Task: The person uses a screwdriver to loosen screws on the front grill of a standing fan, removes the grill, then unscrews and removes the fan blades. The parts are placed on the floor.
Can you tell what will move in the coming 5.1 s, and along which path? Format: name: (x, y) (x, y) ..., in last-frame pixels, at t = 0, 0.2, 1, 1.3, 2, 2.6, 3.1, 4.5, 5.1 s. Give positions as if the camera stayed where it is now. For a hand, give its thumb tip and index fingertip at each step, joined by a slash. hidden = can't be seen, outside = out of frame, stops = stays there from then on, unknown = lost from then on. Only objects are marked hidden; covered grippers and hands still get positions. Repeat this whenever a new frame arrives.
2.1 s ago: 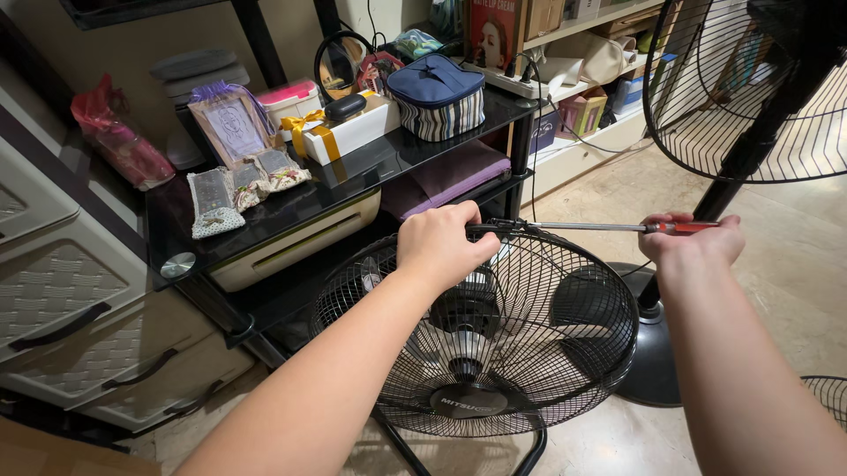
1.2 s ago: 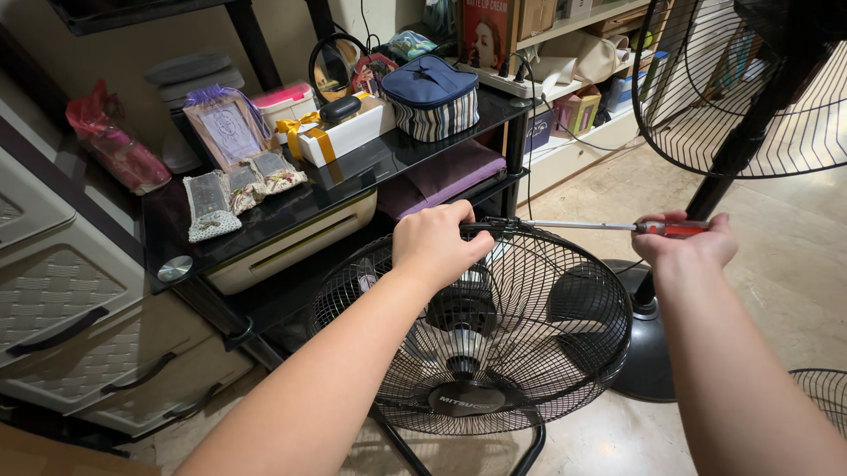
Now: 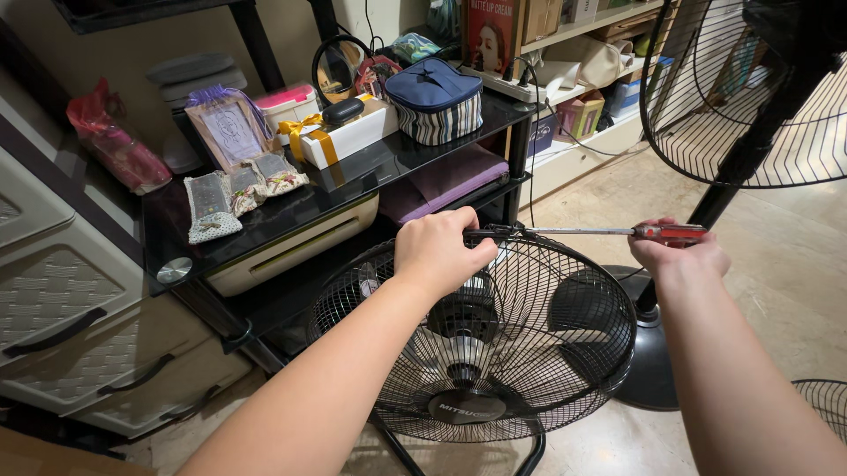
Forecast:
right hand: (709, 238)/(688, 228) (709, 233)/(685, 224) (701, 229)/(681, 219) (699, 228)/(686, 217) (716, 220)/(667, 212) (699, 223)/(667, 207) (697, 225)/(668, 208) (709, 226)/(696, 219) (744, 233)/(698, 240)

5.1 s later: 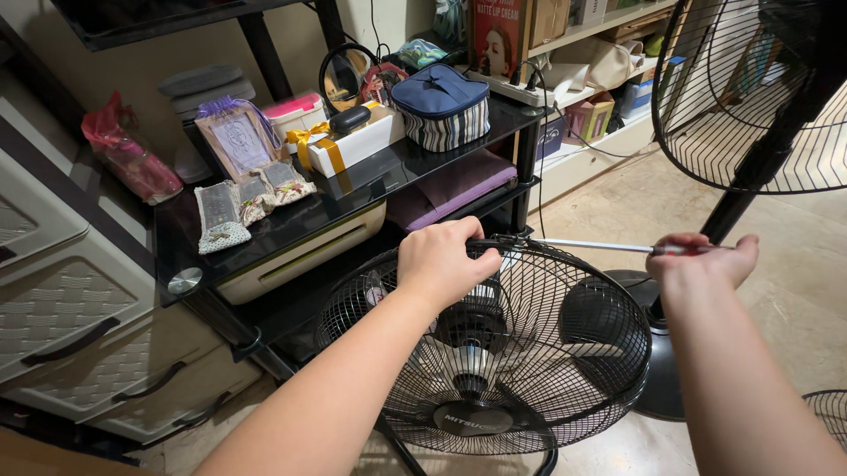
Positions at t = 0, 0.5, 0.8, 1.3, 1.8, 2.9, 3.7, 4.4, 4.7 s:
right hand: (762, 238)/(713, 245) (764, 238)/(708, 239) (726, 261)/(710, 239) (735, 247)/(711, 238) (742, 241)/(716, 227) (763, 243)/(710, 230) (747, 252)/(697, 249) (744, 238)/(704, 238) (740, 247)/(706, 228)

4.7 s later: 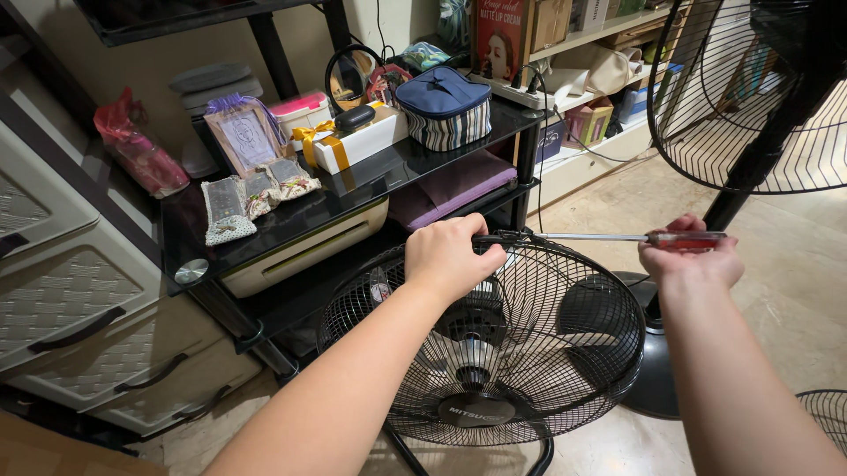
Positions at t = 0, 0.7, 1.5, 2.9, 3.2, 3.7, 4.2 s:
right hand: (737, 247)/(704, 228) (735, 248)/(706, 231) (741, 252)/(709, 236) (765, 252)/(702, 241) (742, 255)/(713, 228) (764, 256)/(705, 244) (731, 247)/(710, 232)

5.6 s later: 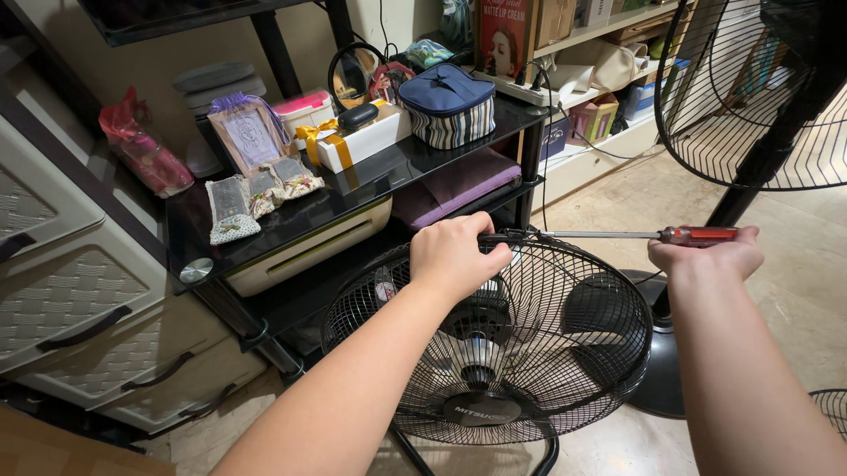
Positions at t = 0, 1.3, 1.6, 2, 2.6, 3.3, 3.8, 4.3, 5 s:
right hand: (755, 235)/(710, 231) (772, 241)/(721, 236) (765, 239)/(724, 233) (754, 250)/(715, 219) (751, 258)/(715, 230) (771, 238)/(713, 232) (756, 228)/(708, 227) (761, 249)/(703, 246) (719, 246)/(707, 235)

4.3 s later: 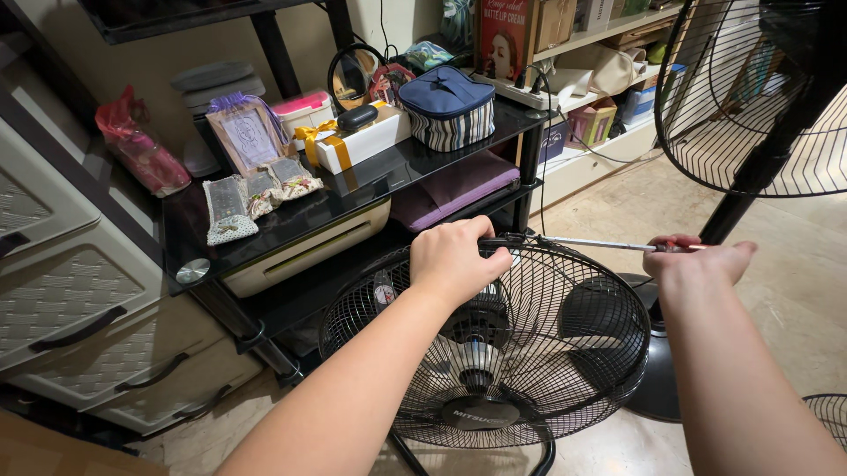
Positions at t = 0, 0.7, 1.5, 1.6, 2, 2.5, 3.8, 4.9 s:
right hand: (757, 254)/(700, 250) (715, 251)/(704, 240) (758, 256)/(723, 241) (748, 258)/(725, 241) (771, 242)/(717, 236) (744, 257)/(710, 240) (748, 245)/(707, 241) (750, 260)/(710, 240)

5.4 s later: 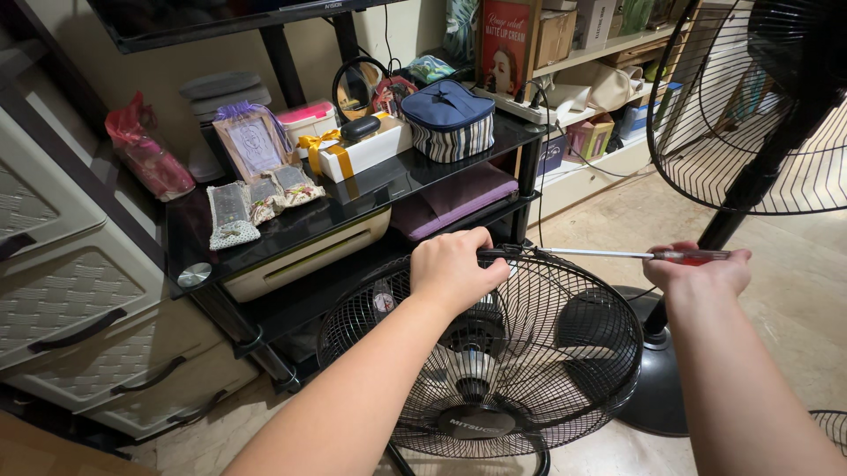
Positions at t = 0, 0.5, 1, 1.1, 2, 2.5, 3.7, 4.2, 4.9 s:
right hand: (754, 263)/(710, 249) (725, 269)/(703, 254) (741, 260)/(700, 252) (740, 259)/(703, 254) (726, 262)/(707, 249) (741, 276)/(705, 258) (773, 276)/(718, 269) (756, 249)/(709, 251) (751, 270)/(705, 252)

